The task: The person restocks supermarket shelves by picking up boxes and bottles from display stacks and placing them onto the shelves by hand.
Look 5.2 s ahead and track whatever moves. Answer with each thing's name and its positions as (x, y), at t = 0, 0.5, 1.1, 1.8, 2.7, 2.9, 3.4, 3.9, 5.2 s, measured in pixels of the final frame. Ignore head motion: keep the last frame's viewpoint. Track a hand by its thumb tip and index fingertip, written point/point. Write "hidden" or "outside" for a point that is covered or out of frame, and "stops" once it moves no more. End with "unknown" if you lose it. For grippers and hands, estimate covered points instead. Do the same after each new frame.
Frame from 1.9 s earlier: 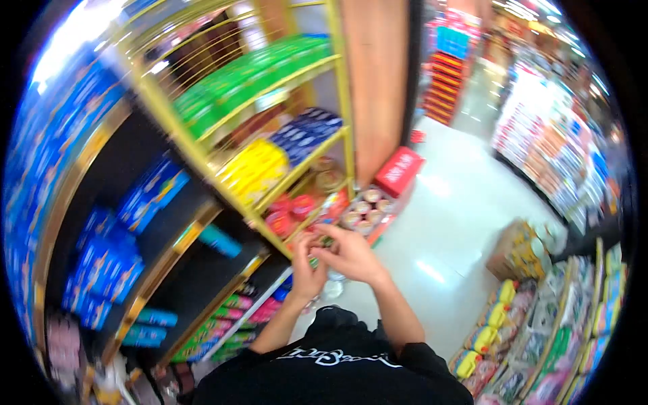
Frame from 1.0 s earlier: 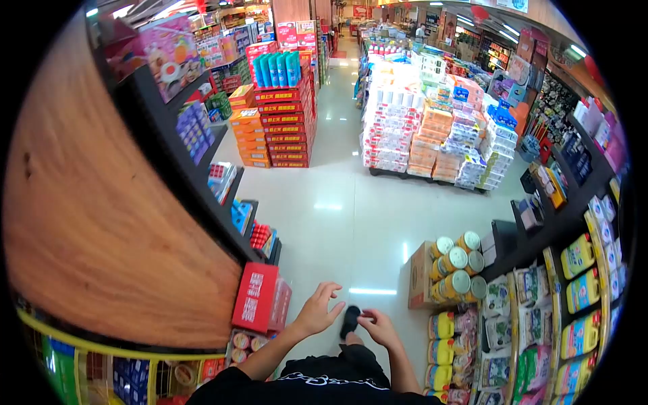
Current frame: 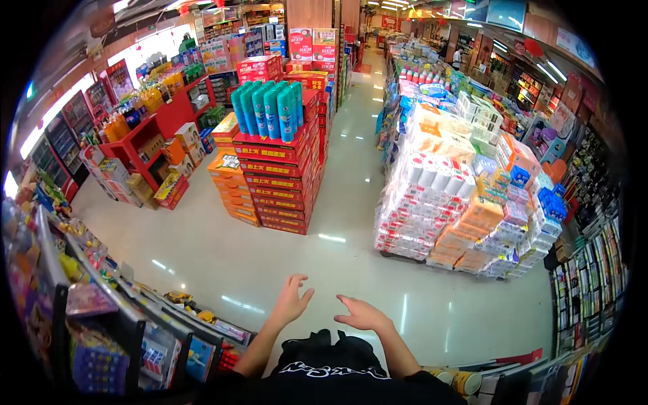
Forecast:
teal and blue aerosol can: (287, 115) (287, 115) (287, 115) (299, 117) (290, 271) (327, 372) outside hidden hidden
left hand: (312, 291)/(306, 279) (323, 186)/(315, 181) (289, 110)/(277, 104) (300, 111)/(288, 104) (307, 246)/(295, 273) (349, 355)/(345, 387) outside unknown
right hand: (336, 317)/(340, 296) (330, 202)/(333, 192) (295, 117)/(300, 108) (296, 111)/(301, 106) (310, 260)/(285, 250) (352, 365)/(325, 370) outside unknown

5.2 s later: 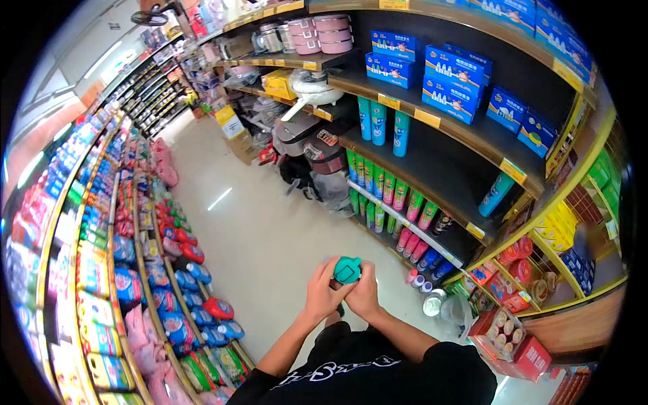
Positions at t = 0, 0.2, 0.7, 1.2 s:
teal and blue aerosol can: (346, 271) (335, 211) (340, 127) (343, 106)
left hand: (355, 283)/(340, 258) (341, 226)/(332, 199) (340, 140)/(335, 121) (345, 110)/(340, 96)
right hand: (333, 282)/(357, 264) (326, 224)/(348, 208) (333, 141)/(349, 132) (338, 111)/(353, 107)

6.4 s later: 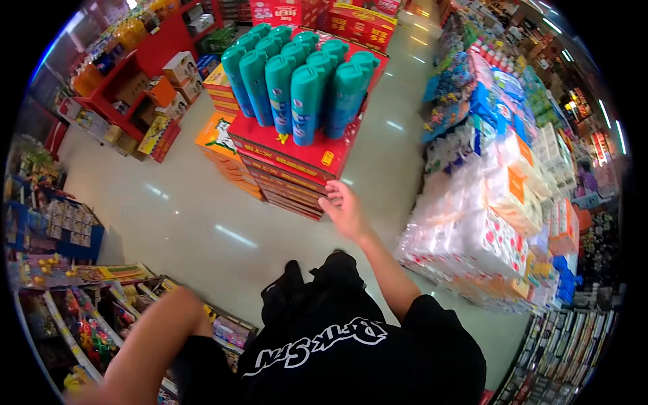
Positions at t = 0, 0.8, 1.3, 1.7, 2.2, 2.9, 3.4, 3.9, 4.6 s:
teal and blue aerosol can: (306, 104) (306, 120) (302, 303) outside outside outside outside outside hidden

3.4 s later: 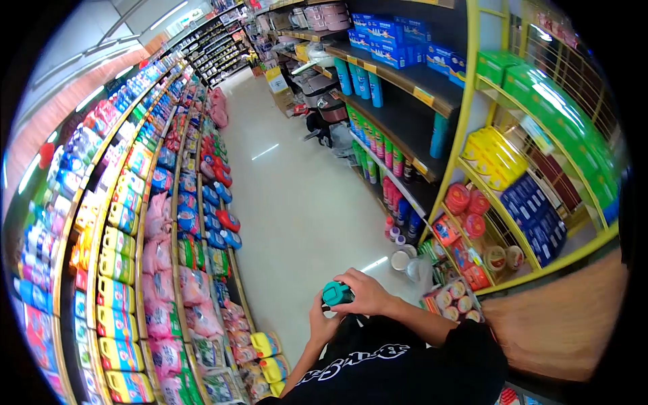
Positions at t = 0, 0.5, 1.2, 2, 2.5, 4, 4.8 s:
teal and blue aerosol can: (335, 296) (301, 186) (327, 82) (338, 66) (336, 66) hidden hidden
left hand: (347, 308)/(329, 288) (306, 196)/(297, 180) (328, 100)/(326, 90) (340, 81)/(341, 76) (332, 97)/(339, 90) (392, 391)/(398, 394) outside
right hand: (336, 309)/(336, 280) (297, 185)/(300, 168) (323, 87)/(330, 76) (334, 66)/(344, 63) (337, 65)/(348, 62) (374, 379)/(374, 387) outside

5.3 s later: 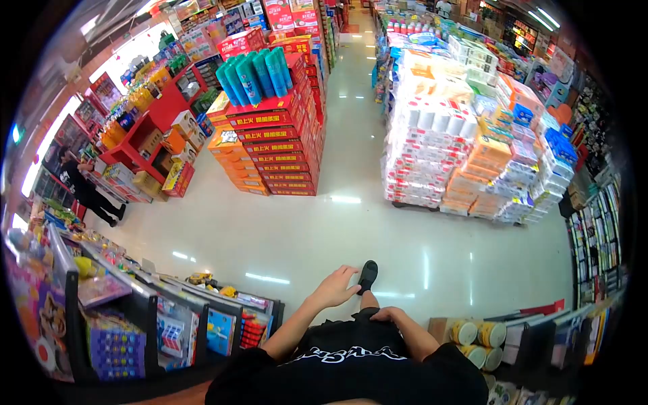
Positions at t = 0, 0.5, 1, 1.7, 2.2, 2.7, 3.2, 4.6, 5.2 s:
teal and blue aerosol can: (276, 76) (276, 76) (276, 76) (271, 76) (272, 84) (283, 121) (334, 210) outside hidden
left hand: (358, 288)/(356, 272) (339, 186)/(332, 183) (301, 108)/(295, 107) (282, 70)/(266, 70) (282, 76)/(270, 78) (292, 110)/(279, 116) (326, 187)/(332, 209) outside unknown
right hand: (367, 319)/(375, 319) (368, 229)/(375, 236) (353, 167)/(360, 173) (339, 121)/(341, 125) (339, 111)/(337, 115) (340, 144)/(338, 144) (340, 192)/(331, 195) outside unknown

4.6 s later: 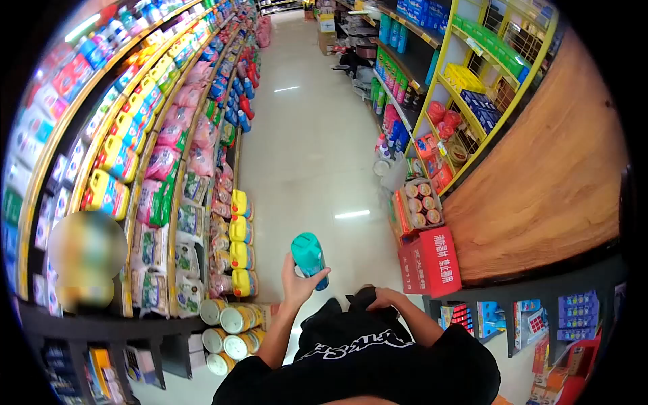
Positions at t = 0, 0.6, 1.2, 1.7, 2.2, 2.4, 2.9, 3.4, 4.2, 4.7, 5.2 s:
teal and blue aerosol can: (310, 259) (322, 111) (334, 52) (366, 31) (383, 23) (385, 24) (386, 23) (387, 24) hidden hidden hidden
left hand: (327, 269)/(307, 252) (330, 111)/(322, 105) (331, 53)/(332, 53) (360, 42)/(359, 40) (379, 33)/(381, 30) (381, 34)/(384, 31) (382, 32)/(386, 30) (383, 36)/(388, 33) (354, 88)/(358, 93) (354, 133)/(355, 137) (369, 218)/(365, 220)
right hand: (368, 309)/(372, 296) (335, 101)/(331, 94) (334, 45)/(335, 44) (361, 31)/(370, 28) (379, 25)/(388, 21) (381, 24)/(390, 23) (385, 22)/(391, 23) (384, 22)/(394, 26) (368, 64)/(372, 76) (368, 120)/(363, 138) (378, 213)/(375, 229)

